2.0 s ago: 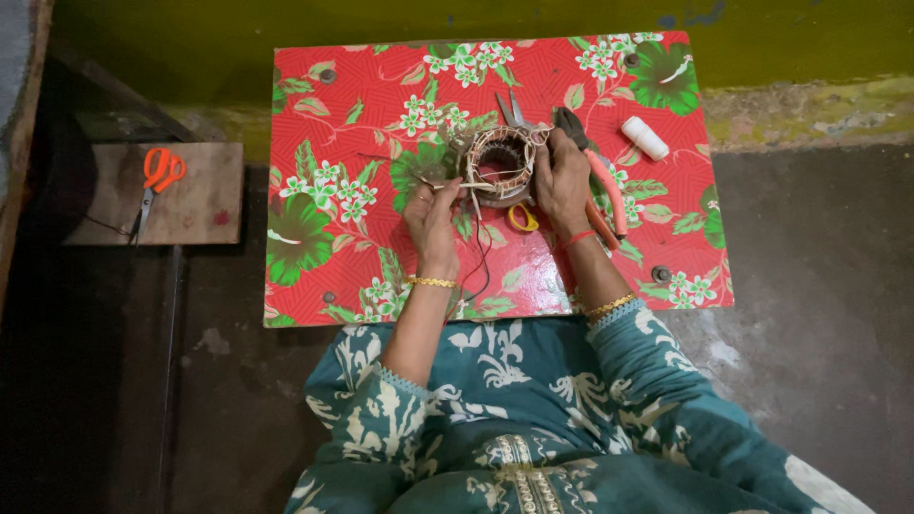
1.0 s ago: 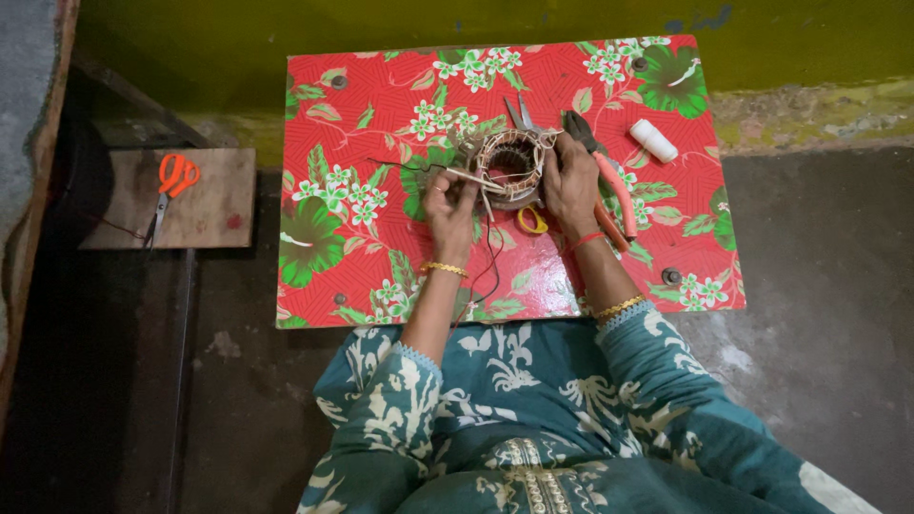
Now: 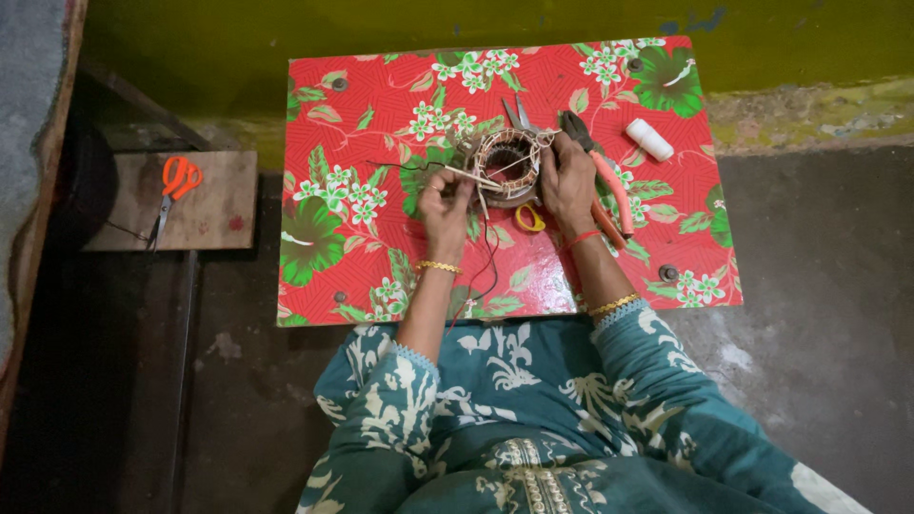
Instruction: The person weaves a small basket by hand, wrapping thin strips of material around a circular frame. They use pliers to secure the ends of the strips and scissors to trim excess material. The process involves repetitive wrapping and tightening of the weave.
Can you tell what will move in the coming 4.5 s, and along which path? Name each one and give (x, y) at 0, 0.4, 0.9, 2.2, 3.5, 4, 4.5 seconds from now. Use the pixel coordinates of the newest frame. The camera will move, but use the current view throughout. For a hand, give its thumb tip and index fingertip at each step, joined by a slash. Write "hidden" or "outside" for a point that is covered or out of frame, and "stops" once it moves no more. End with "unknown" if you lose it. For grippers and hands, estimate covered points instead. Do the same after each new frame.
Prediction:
round wire-wound frame (motor stator): (506, 167) (506, 168) (499, 176) (476, 199) stops
long cream binding string: (537, 138) (542, 147) (552, 151) (532, 156) (484, 158) (556, 144) (535, 166)
left hand: (469, 178)/(464, 178) (460, 180)/(460, 179) (450, 174)/(442, 162) (433, 176)/(425, 169) (438, 178)/(433, 177) stops
right hand: (545, 146)/(555, 155) (572, 140)/(576, 133) (474, 177)/(468, 141) (776, 42)/(723, 17) (503, 181)/(506, 174) (713, 40)/(697, 64) (578, 117)/(579, 108)

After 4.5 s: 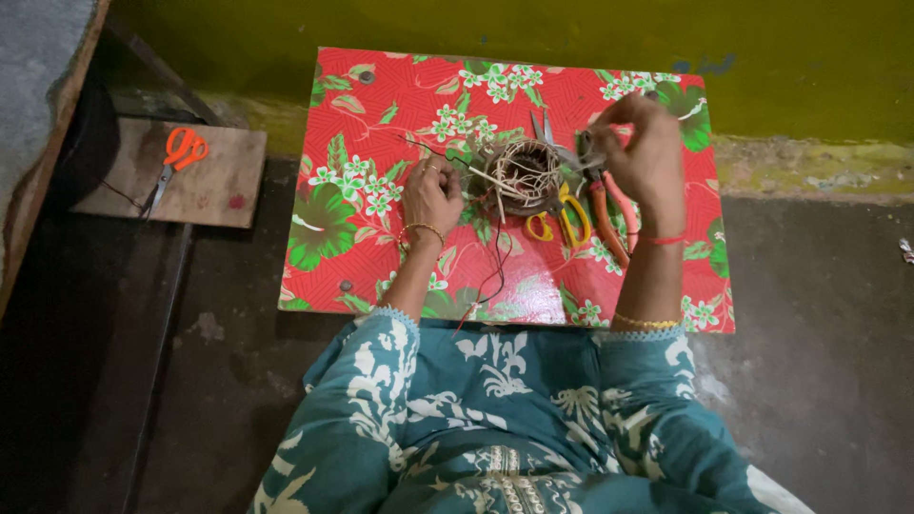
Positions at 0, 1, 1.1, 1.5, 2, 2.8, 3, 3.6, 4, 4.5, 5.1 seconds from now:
long cream binding string: (550, 171) (502, 163) (501, 164) (502, 163) (535, 177) (544, 240) (550, 251) (602, 183) (553, 231) (551, 223) (563, 210)
left hand: (454, 175)/(447, 173) (454, 176)/(448, 175) (454, 175)/(447, 174) (454, 176)/(447, 173) (449, 170)/(443, 167) (454, 173)/(447, 170) (455, 172)/(447, 171) (452, 175)/(446, 173) (445, 161)/(431, 147) (493, 164)/(485, 163) (546, 197)/(518, 112)
right hand: (599, 127)/(601, 119) (524, 165)/(526, 163) (523, 184)/(521, 178) (525, 162)/(528, 157) (660, 85)/(654, 99) (525, 176)/(530, 171) (511, 193)/(521, 182) (719, 95)/(722, 110) (570, 179)/(588, 172) (563, 192)/(568, 196) (561, 126)/(566, 132)

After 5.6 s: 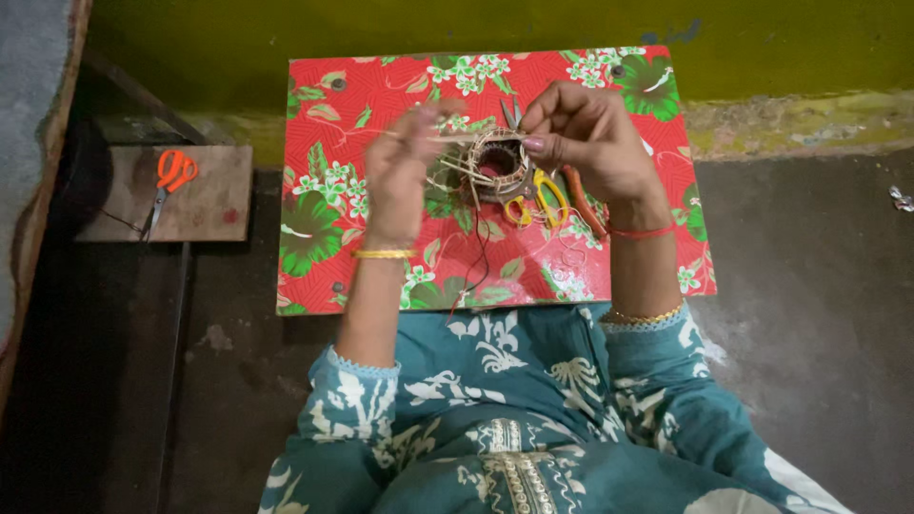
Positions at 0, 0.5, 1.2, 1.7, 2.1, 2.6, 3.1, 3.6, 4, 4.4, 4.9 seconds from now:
long cream binding string: (478, 137) (394, 130) (446, 105) (428, 172) (447, 155) (412, 145) (442, 154) (439, 167) stops
left hand: (424, 129)/(445, 115) (135, 152)/(160, 145) (390, 102)/(410, 117) (408, 129)/(406, 126) (438, 133)/(449, 138) (364, 96)/(378, 96) (421, 135)/(424, 136) (410, 153)/(397, 139) (429, 155)/(410, 144) (426, 154)/(405, 141) (421, 158)/(404, 143)
right hand: (529, 141)/(530, 124) (626, 107)/(627, 113) (521, 82)/(514, 75) (470, 147)/(467, 153) (475, 130)/(470, 100) (483, 168)/(487, 149) (477, 166)/(485, 148) (486, 166)/(488, 152) (486, 166)/(492, 148) (499, 150)/(504, 134) (495, 139)/(503, 124)

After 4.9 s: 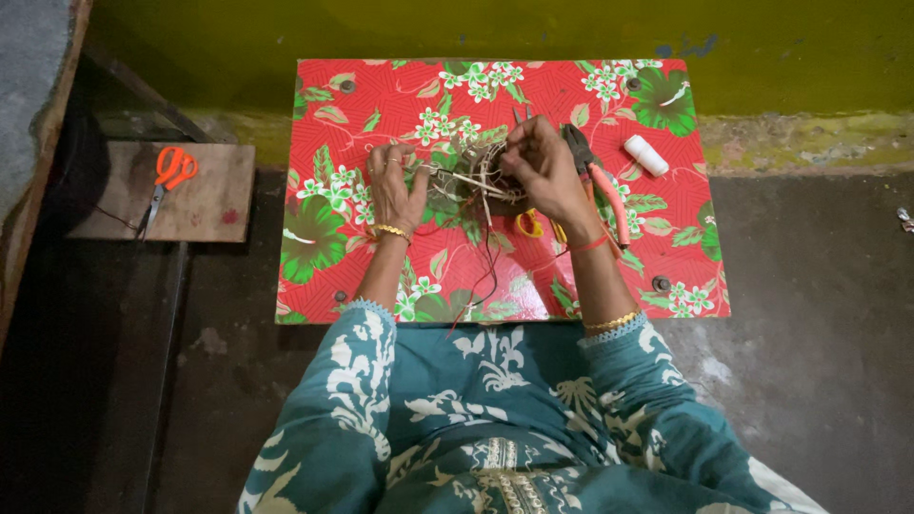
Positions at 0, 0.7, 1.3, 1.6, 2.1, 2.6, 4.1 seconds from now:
round wire-wound frame (motor stator): (497, 177) (497, 177) (497, 177) (497, 177) (497, 177) (497, 177) (504, 199)
long cream binding string: (451, 176) (448, 180) (447, 180) (446, 181) (456, 185) (478, 167) (503, 155)
left hand: (426, 167)/(410, 151) (428, 165)/(411, 152) (417, 155)/(403, 148) (395, 154)/(394, 150) (400, 166)/(385, 145) (440, 170)/(452, 110) (548, 100)/(549, 112)
right hand: (503, 153)/(511, 138) (497, 176)/(503, 148) (504, 179)/(502, 165) (503, 175)/(505, 176) (549, 118)/(541, 123) (561, 119)/(536, 109) (489, 181)/(485, 144)

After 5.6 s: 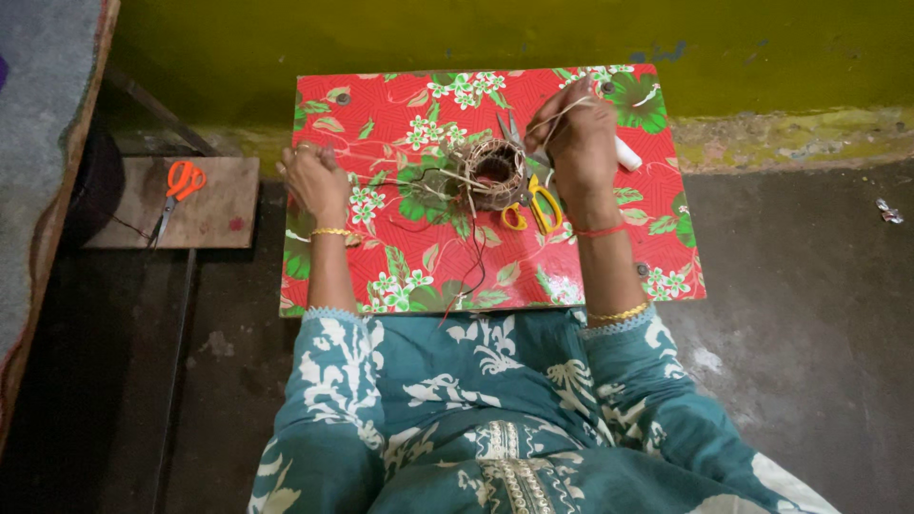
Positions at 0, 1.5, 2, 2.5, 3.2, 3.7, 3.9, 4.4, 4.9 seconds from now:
long cream binding string: (457, 168) (475, 162) (493, 153) (481, 160) (478, 164) (472, 167) (471, 167) (461, 184) (457, 201)
left hand: (331, 151)/(328, 156) (405, 172)/(397, 170) (453, 191)/(448, 185) (418, 190)/(414, 192) (398, 199)/(399, 200) (407, 186)/(413, 187) (428, 197)/(424, 195) (417, 182)/(429, 183) (419, 181)/(428, 180)
right hand: (583, 82)/(550, 119) (528, 121)/(516, 131) (523, 126)/(511, 135) (512, 133)/(500, 142) (508, 131)/(500, 147) (492, 136)/(487, 149) (500, 134)/(495, 131) (473, 198)/(467, 184) (466, 207)/(464, 201)

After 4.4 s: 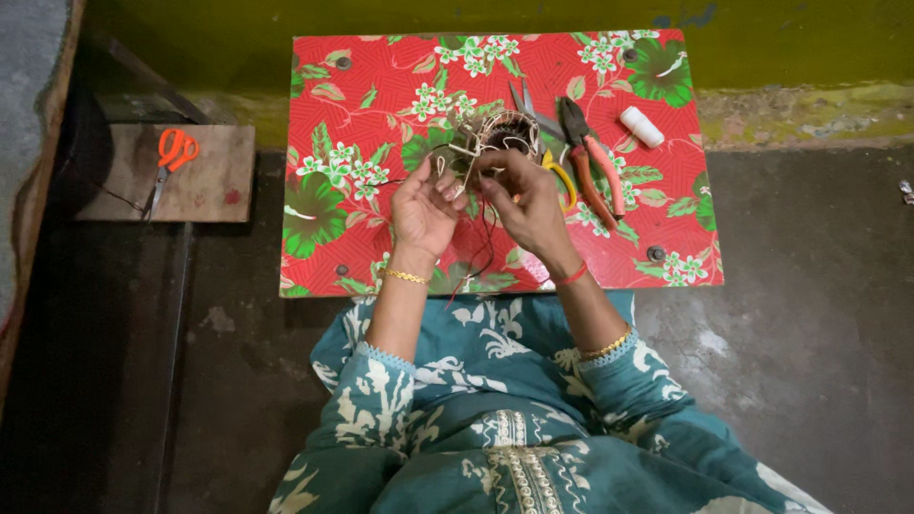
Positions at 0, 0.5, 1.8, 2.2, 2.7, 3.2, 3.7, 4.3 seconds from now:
long cream binding string: (471, 164) (466, 183) (473, 161) (471, 169) stops
left hand: (422, 161)/(436, 161) (426, 160)/(435, 159) (463, 175)/(464, 175) stops
right hand: (485, 182)/(478, 166) (476, 191)/(474, 184) (481, 163)/(479, 161) (481, 180)/(487, 175) stops

